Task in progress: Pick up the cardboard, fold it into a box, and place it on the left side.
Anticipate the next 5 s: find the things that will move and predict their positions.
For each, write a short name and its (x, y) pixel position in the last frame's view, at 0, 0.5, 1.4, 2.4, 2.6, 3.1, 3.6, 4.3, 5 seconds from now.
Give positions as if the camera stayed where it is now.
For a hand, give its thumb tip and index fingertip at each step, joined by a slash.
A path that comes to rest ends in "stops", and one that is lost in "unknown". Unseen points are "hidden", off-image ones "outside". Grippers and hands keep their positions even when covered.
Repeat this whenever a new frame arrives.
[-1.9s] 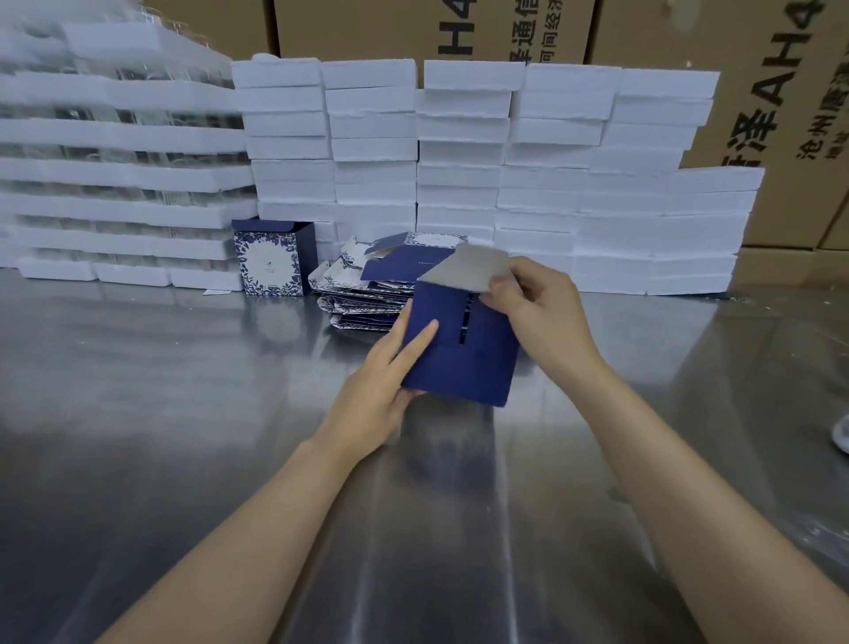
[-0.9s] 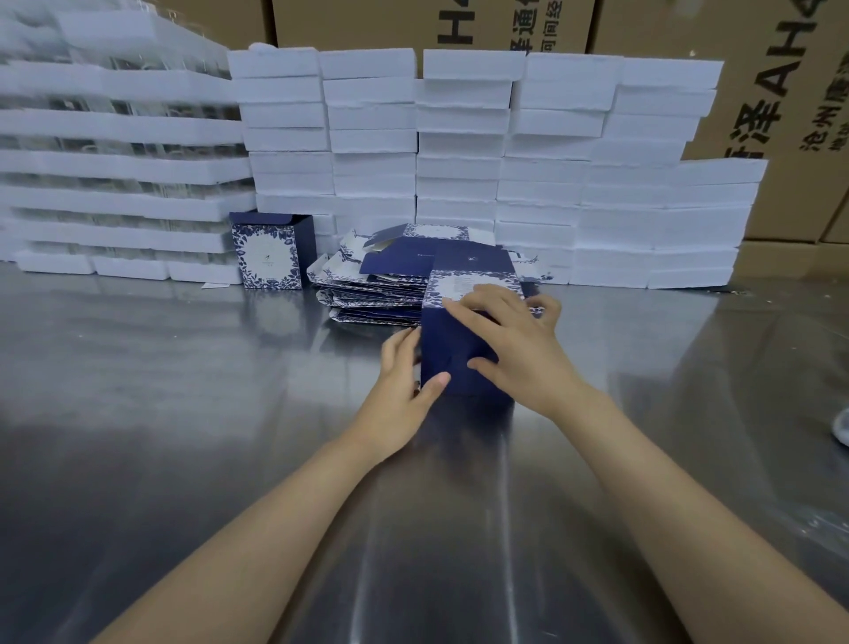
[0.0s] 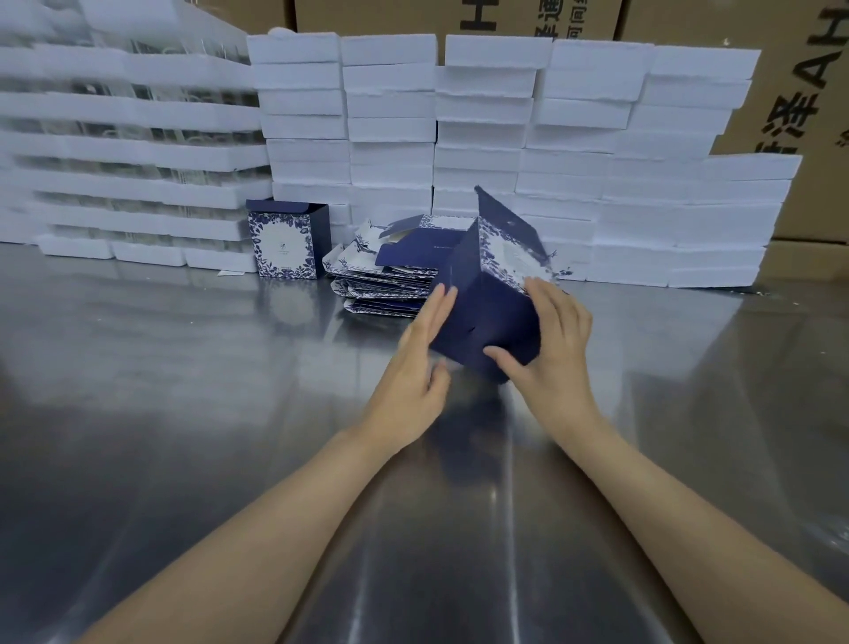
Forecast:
navy floral cardboard box: (491, 299) (474, 296) (489, 297) (441, 311) (442, 314) (465, 334) (458, 357) (457, 367) (459, 387)
left hand: (438, 362)/(446, 282) (444, 342)/(430, 268) (439, 328)/(439, 279) (394, 335)/(383, 296) (399, 343)/(369, 301) (441, 341)/(415, 284) (419, 326)/(419, 316) (402, 314)/(396, 261) (401, 308)/(416, 291)
right hand: (491, 345)/(529, 282) (461, 341)/(540, 287) (518, 315)/(550, 293) (536, 336)/(528, 321) (499, 329)/(502, 300) (495, 329)/(526, 277) (503, 321)/(497, 312) (498, 312)/(500, 268) (496, 312)/(510, 314)

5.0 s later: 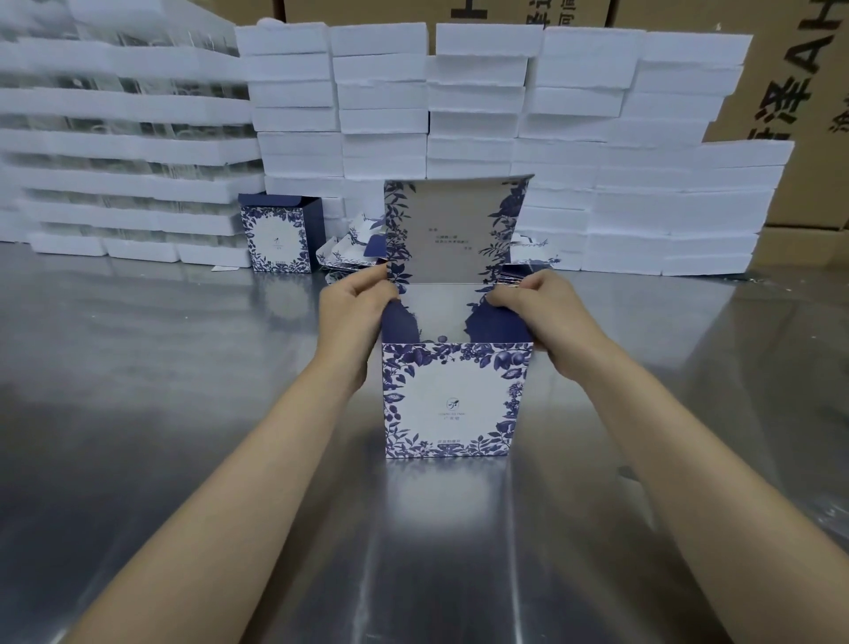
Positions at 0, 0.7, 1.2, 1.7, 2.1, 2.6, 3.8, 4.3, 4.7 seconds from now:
navy floral cardboard box: (454, 374) (456, 373) (464, 368) (472, 371) (475, 371) (460, 364) (454, 361) (447, 360) (439, 355)
left hand: (395, 297)/(409, 280) (390, 280)/(385, 259) (398, 303)/(408, 270) (451, 332)/(444, 301) (437, 274)/(439, 293) (421, 278)/(425, 283) (464, 321)/(447, 307) (411, 294)/(414, 285) (423, 297)/(412, 260)
right hand: (489, 300)/(503, 302) (493, 271)/(513, 301) (508, 289)/(492, 274) (521, 283)/(498, 293) (517, 276)/(480, 287) (483, 270)/(481, 283) (494, 277)/(492, 290) (496, 286)/(481, 284) (479, 300)/(480, 314)

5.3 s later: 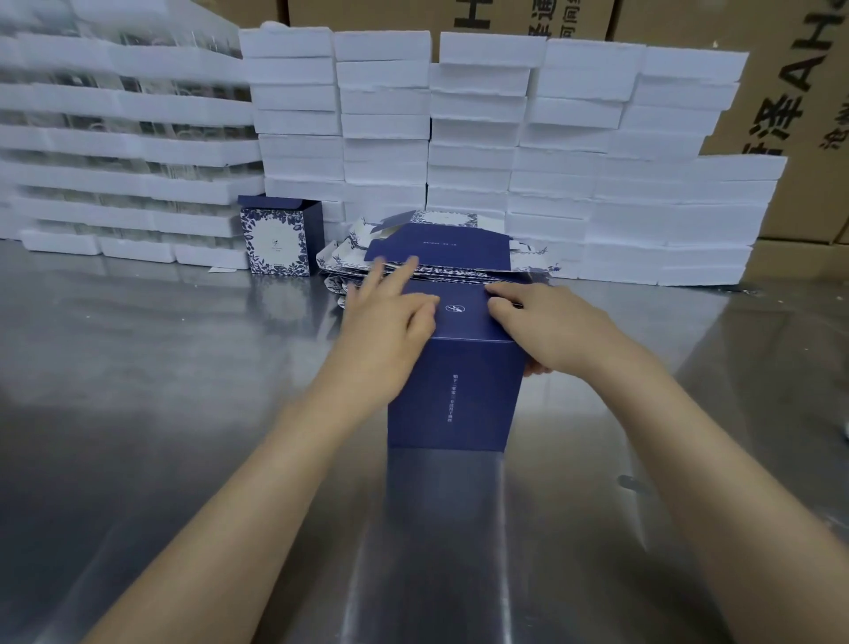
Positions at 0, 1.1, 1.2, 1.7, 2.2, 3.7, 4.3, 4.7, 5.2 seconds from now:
navy floral cardboard box: (454, 367) (461, 361) (464, 361) (467, 365) (259, 292) (271, 252) stops
navy floral cardboard box: (439, 244) (439, 244) (439, 244) (439, 244) (439, 244) (439, 244) (439, 244) (441, 233) (505, 222)
left hand: (434, 301)/(447, 298) (507, 339)/(457, 318) (505, 336)/(460, 325) (486, 377)/(458, 321) (326, 329)/(282, 252) (442, 368)/(450, 364) (459, 367)/(467, 348) (458, 363)/(468, 346) (428, 306)/(419, 290)
right hand: (500, 299)/(492, 308) (514, 266)/(500, 299) (504, 262)/(494, 298) (525, 357)/(508, 375) (493, 369)/(481, 382) (465, 365)/(458, 365) (467, 309)/(472, 272) (473, 288)/(473, 257) (618, 174)/(609, 134)

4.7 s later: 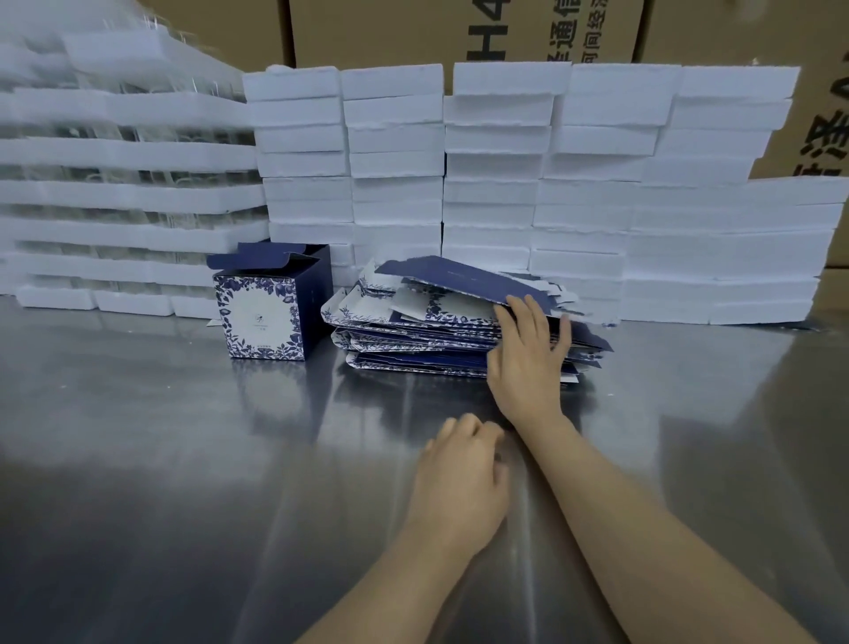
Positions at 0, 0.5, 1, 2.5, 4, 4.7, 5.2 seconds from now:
navy floral cardboard box: (464, 283) (565, 282) (442, 491) (457, 481) (504, 456) (557, 283) (432, 375)
left hand: (493, 445)/(503, 420) (457, 387)/(442, 358) (351, 388)/(393, 390) (407, 379)/(370, 326) (434, 429)/(395, 323) (359, 365)/(385, 326) (409, 383)/(372, 362)
right hand: (504, 344)/(501, 308) (713, 214)/(696, 163) (457, 437)/(468, 386) (513, 392)/(537, 328) (501, 425)/(489, 313) (678, 262)/(651, 293) (497, 418)/(494, 414)

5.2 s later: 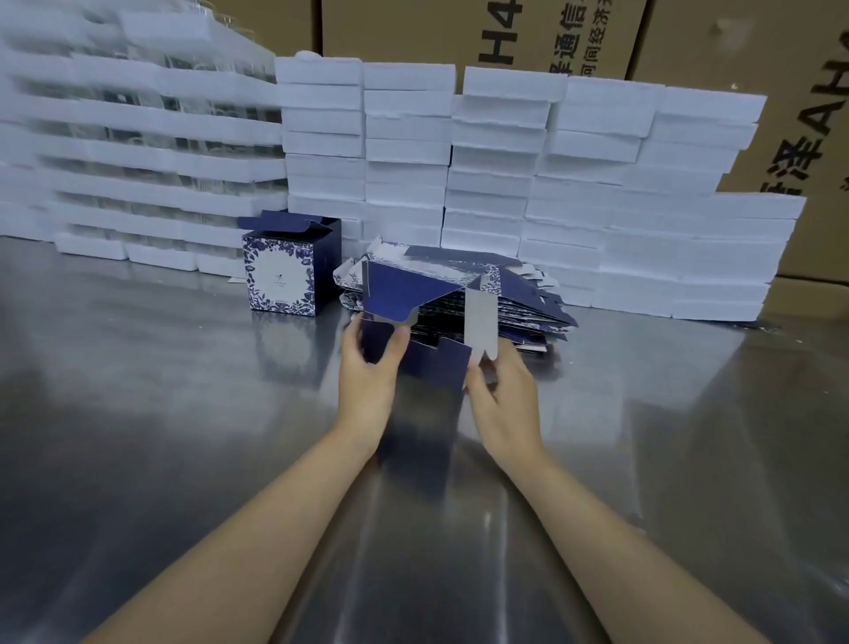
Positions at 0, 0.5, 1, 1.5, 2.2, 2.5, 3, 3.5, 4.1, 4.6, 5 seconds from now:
navy floral cardboard box: (424, 316) (411, 321) (443, 322) (409, 337) (445, 320) (444, 318) (458, 317) (492, 344) (496, 335) (492, 338) (497, 332)
left hand: (406, 325)/(377, 310) (344, 321)/(327, 302) (381, 325)/(387, 327) (344, 323)/(370, 319) (382, 338)/(382, 302) (387, 345)/(396, 289) (434, 364)/(428, 296) (431, 379)/(457, 322) (445, 378)/(472, 339) (445, 380)/(467, 335) (451, 387)/(471, 338)
right hand: (472, 357)/(470, 355) (458, 372)/(460, 372) (506, 349)/(543, 295) (494, 401)/(457, 328) (477, 368)/(470, 323) (470, 329)/(452, 303) (516, 330)/(464, 252) (514, 291)/(564, 174) (533, 281)/(516, 275) (527, 288)/(496, 268) (541, 267)/(528, 257)

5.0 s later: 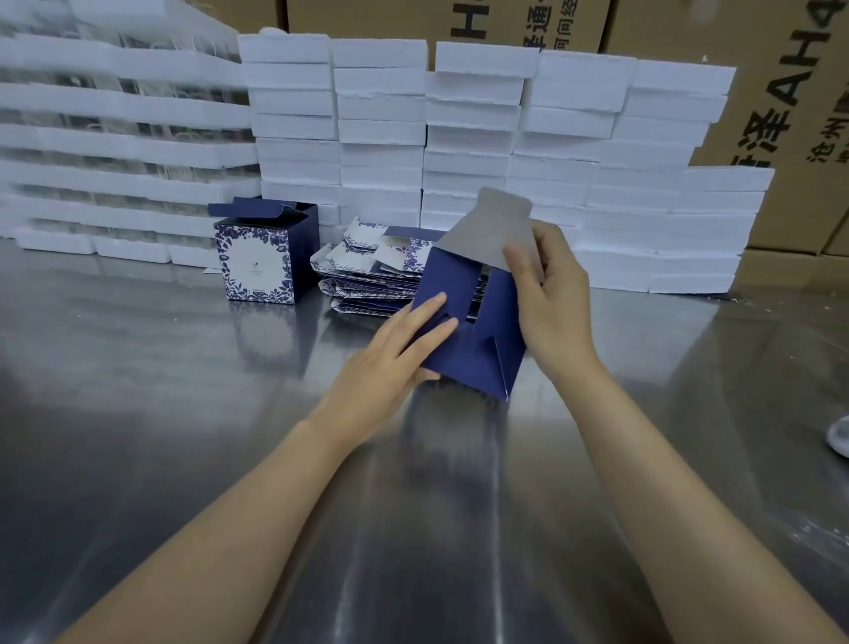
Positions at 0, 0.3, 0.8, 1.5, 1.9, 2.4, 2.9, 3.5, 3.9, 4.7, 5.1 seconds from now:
navy floral cardboard box: (474, 312) (466, 315) (467, 307) (458, 308) (458, 305) (460, 296) (439, 304) (422, 310) (450, 308) (466, 296) (450, 294)
left hand: (430, 369)/(448, 319) (427, 360)/(433, 315) (434, 356)/(420, 336) (435, 353)/(424, 321) (427, 348)/(427, 327) (421, 332)/(378, 273) (379, 325)/(377, 273) (340, 345)/(343, 323) (412, 339)/(395, 304) (446, 344)/(403, 283) (415, 335)/(393, 301)
right hand: (513, 244)/(500, 235) (509, 287)/(466, 255) (468, 318)/(474, 240) (455, 303)/(462, 235) (459, 296)/(466, 232) (501, 265)/(488, 231) (496, 269)/(488, 246) (512, 350)/(523, 332) (499, 343)/(514, 320) (482, 362)/(495, 322) (472, 356)/(485, 333)

